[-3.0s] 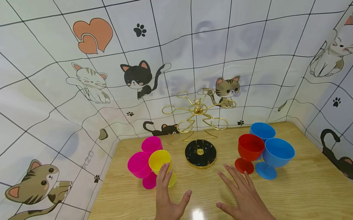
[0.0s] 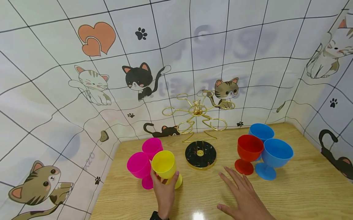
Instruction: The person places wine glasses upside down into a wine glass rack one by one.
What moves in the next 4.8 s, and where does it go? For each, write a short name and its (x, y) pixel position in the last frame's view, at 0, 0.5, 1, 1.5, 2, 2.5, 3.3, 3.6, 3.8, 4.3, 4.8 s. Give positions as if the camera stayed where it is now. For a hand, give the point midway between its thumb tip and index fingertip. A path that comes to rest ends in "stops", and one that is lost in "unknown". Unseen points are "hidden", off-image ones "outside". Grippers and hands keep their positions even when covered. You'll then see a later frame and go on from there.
yellow plastic wine glass: (166, 168) (170, 169) (181, 170) (194, 172) (205, 176) (209, 178) (206, 177) (202, 174) (201, 174) (200, 176) (200, 178)
left hand: (168, 167) (173, 167) (184, 169) (197, 170) (208, 174) (212, 177) (209, 175) (206, 173) (205, 173) (207, 176) (209, 178)
right hand: (218, 190) (220, 179) (217, 174) (215, 173) (213, 173) (213, 174) (212, 172) (215, 170) (215, 170) (216, 171) (215, 173)

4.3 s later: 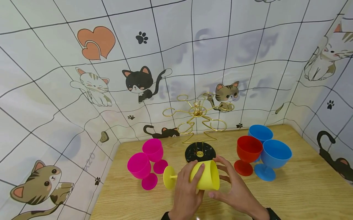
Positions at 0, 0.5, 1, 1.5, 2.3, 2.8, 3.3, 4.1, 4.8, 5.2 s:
yellow plastic wine glass: (200, 176) (200, 178) (199, 179) (200, 176) (202, 168) (200, 171) (198, 173) (194, 172) (197, 174) (199, 175)
left hand: (207, 176) (208, 178) (209, 181) (210, 181) (191, 174) (188, 166) (192, 169) (189, 166) (194, 168) (200, 170)
right hand: (215, 172) (215, 173) (214, 177) (215, 174) (220, 169) (218, 171) (216, 172) (216, 172) (213, 175) (212, 178)

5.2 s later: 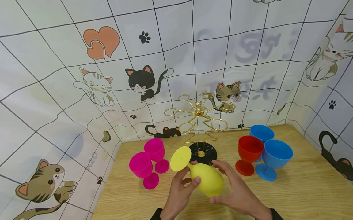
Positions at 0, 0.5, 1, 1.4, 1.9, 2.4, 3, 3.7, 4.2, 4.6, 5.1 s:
yellow plastic wine glass: (200, 175) (203, 177) (204, 178) (203, 177) (204, 175) (204, 175) (204, 175) (193, 167) (176, 158) (158, 144) (155, 135)
left hand: (201, 170) (204, 172) (205, 173) (203, 173) (207, 179) (209, 180) (211, 179) (201, 170) (183, 160) (163, 146) (159, 136)
right hand: (213, 177) (211, 182) (211, 183) (211, 182) (212, 180) (210, 181) (210, 183) (215, 177) (221, 177) (223, 178) (224, 180)

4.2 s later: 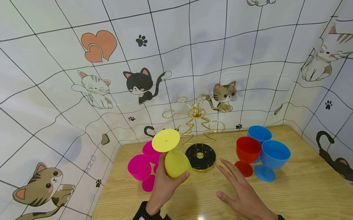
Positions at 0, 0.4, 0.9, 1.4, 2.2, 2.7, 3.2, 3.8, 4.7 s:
yellow plastic wine glass: (174, 159) (156, 145) (153, 137) (147, 127) (156, 119) (165, 116) (168, 114) (171, 112) (179, 109)
left hand: (181, 161) (162, 147) (157, 138) (151, 128) (160, 119) (168, 116) (172, 114) (175, 112) (182, 109)
right hand: (219, 177) (221, 179) (223, 181) (225, 180) (226, 181) (226, 181) (225, 184) (226, 183) (223, 187)

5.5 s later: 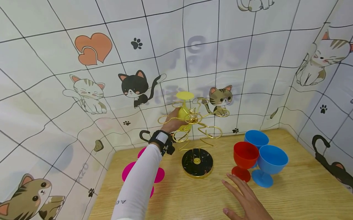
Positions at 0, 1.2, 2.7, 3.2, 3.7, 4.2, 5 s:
yellow plastic wine glass: (185, 113) (180, 118) stops
left hand: (188, 115) (184, 120) (181, 149) (187, 170) (195, 189) (197, 191) (201, 198)

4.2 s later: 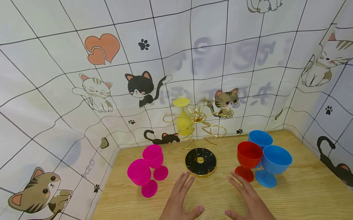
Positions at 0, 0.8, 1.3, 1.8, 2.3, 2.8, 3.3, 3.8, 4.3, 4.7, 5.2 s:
red plastic wine glass: (248, 160) (248, 160) (248, 160) (248, 160) (247, 159) (245, 160) (244, 162) (243, 162) (243, 163) (238, 163) (231, 169)
left hand: (202, 190) (205, 196) unknown
right hand: (226, 192) (249, 177) (253, 172) (252, 165) (253, 161) (252, 160) (250, 160) (247, 157) (245, 156) (240, 157) (233, 163)

